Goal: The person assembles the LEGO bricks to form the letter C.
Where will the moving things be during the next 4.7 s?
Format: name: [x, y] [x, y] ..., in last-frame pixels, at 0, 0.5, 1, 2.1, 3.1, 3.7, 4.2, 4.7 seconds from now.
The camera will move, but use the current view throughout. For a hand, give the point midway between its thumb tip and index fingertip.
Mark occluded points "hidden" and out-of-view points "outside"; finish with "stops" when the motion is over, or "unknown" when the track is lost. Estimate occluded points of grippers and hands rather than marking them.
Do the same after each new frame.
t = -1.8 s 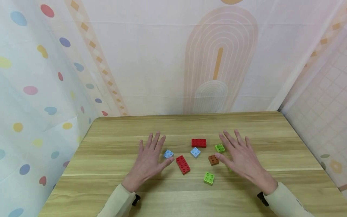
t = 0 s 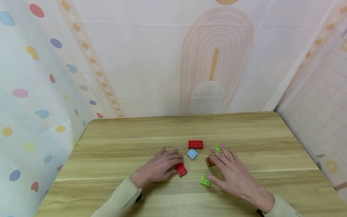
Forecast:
long red LEGO brick: [181, 169] [183, 173] [183, 175] [182, 178] [187, 178] stops
square lime green LEGO brick: [206, 180] [206, 180] [206, 180] [206, 179] [206, 173] [200, 175] [196, 176] [195, 175]
left hand: [172, 165] [174, 170] [174, 174] [172, 178] [177, 179] [175, 180] stops
right hand: [199, 164] [196, 170] [194, 174] [195, 180] [194, 172] [189, 175] [185, 175] [184, 176]

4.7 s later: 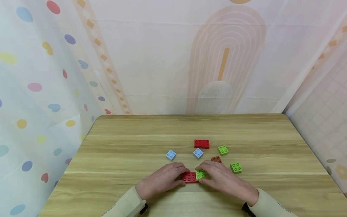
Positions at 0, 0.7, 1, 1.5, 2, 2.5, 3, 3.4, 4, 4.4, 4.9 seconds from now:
square light blue LEGO brick: [171, 155] [171, 155] [171, 155] [171, 155] [171, 155] [171, 155] [171, 155] [171, 156] [172, 158] [173, 160] [175, 165]
left hand: [180, 177] [180, 178] [180, 178] [176, 173] [169, 161] [168, 156] [168, 154] [166, 156] [166, 158] [167, 159] [169, 165]

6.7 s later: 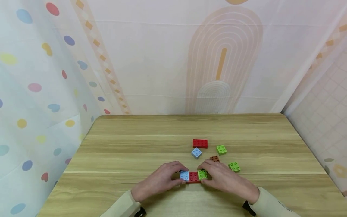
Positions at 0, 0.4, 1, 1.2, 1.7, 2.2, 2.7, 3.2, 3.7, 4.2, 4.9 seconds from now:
right hand: [191, 175] [192, 175] [192, 175] [191, 175] [192, 175] [194, 169] [203, 161] [212, 157] [219, 159] [223, 163] [223, 166]

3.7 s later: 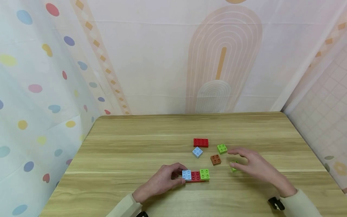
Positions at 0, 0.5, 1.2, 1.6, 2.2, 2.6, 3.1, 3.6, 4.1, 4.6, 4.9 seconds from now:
square lime green LEGO brick: [235, 167] [235, 167] [235, 165] [234, 164] [233, 161] [229, 161] [221, 161] [214, 163] [206, 164] [200, 166] [197, 169]
right hand: [220, 158] [223, 162] [224, 165] [224, 161] [223, 159] [219, 159] [212, 159] [205, 161] [197, 163] [191, 165] [188, 168]

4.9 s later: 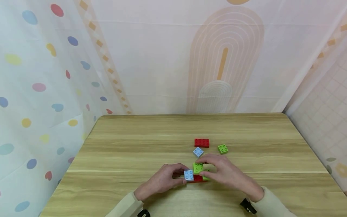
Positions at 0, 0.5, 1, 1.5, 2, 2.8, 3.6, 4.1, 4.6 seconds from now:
square lime green LEGO brick: [198, 168] [193, 170] [190, 171] [189, 173] [189, 174] [189, 174] [189, 173] [191, 172] [192, 172]
right hand: [189, 168] [184, 171] [181, 171] [179, 173] [179, 174] [179, 173] [192, 162] [202, 157] [206, 158]

